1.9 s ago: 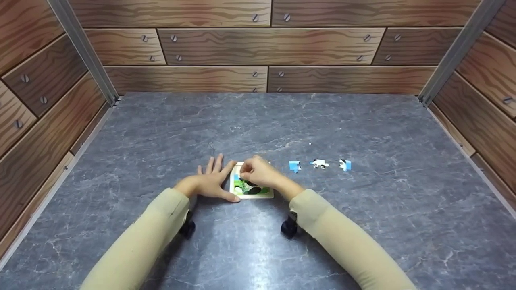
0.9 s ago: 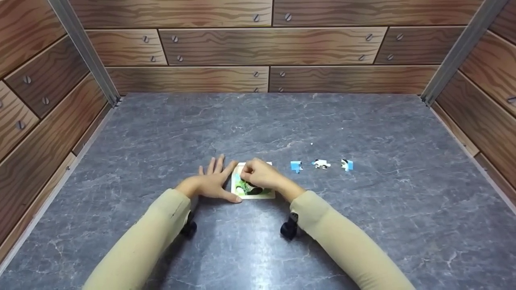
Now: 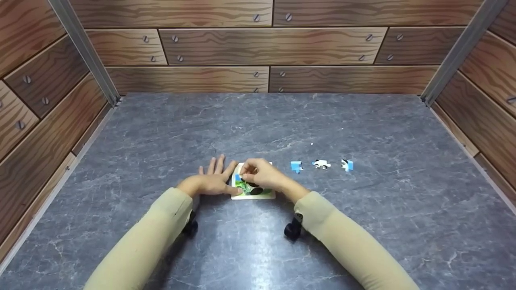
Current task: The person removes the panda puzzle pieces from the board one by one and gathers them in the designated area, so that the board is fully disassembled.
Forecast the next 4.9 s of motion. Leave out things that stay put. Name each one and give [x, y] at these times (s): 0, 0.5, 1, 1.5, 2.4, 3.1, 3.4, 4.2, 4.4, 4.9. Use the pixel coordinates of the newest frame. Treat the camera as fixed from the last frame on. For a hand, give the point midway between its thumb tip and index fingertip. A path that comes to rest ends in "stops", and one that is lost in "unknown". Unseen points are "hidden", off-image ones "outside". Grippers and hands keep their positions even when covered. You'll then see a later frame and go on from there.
blue and green puzzle piece: [241, 180] [241, 179] [241, 175] [260, 168] [299, 179] [305, 186] stops
right hand: [251, 180] [253, 179] [253, 175] [272, 168] [308, 179] [313, 185] [313, 183] [289, 178] [281, 178] [267, 175]

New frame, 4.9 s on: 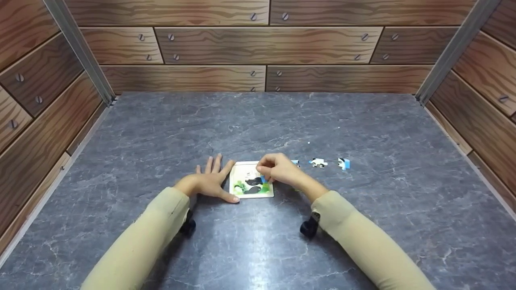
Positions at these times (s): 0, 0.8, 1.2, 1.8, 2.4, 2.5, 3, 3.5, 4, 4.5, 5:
black and white puzzle piece: [252, 180] [252, 180] [252, 180] [253, 180] [253, 180] [253, 180] [254, 178] [263, 177] [290, 177] [317, 179] [332, 184]
right hand: [265, 173] [258, 173] [258, 176] [258, 176] [258, 176] [259, 176] [262, 174] [273, 172] [298, 173] [323, 175] [336, 179]

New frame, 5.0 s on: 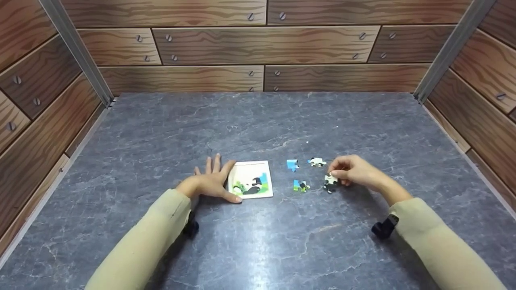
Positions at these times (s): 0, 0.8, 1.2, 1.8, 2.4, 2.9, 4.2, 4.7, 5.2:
right hand: [334, 178] [320, 175] [299, 176] [276, 174] [270, 178] [271, 183] [270, 178] [264, 176] [270, 175]

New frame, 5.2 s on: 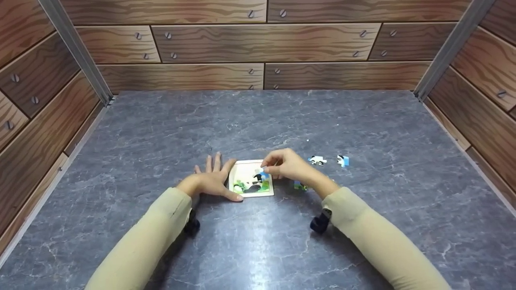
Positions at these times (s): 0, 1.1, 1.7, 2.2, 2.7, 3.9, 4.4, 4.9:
blue, black and white puzzle piece: [262, 175] [322, 175] [356, 178] [354, 182] stops
right hand: [270, 173] [331, 175] [363, 177] [364, 180] [349, 176] [279, 177] [262, 179] [252, 183]

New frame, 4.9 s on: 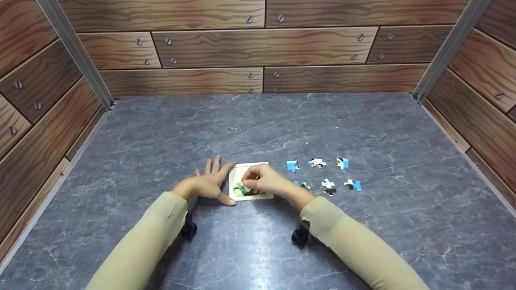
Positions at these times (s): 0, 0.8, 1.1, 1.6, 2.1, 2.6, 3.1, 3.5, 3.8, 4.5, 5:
green corner puzzle piece: [239, 191] [240, 191] [241, 191] [242, 190] [241, 190] [241, 190] [251, 188] [269, 187] [284, 192] [308, 211] [309, 214]
right hand: [251, 186] [249, 189] [250, 188] [248, 185] [247, 187] [248, 186] [259, 182] [278, 182] [291, 187] [313, 204] [313, 208]

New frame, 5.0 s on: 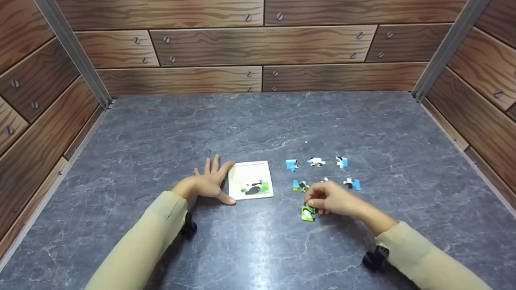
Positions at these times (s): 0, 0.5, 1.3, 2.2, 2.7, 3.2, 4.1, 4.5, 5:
right hand: [313, 206] [309, 198] [284, 187] [263, 182] [262, 184] [259, 189] stops

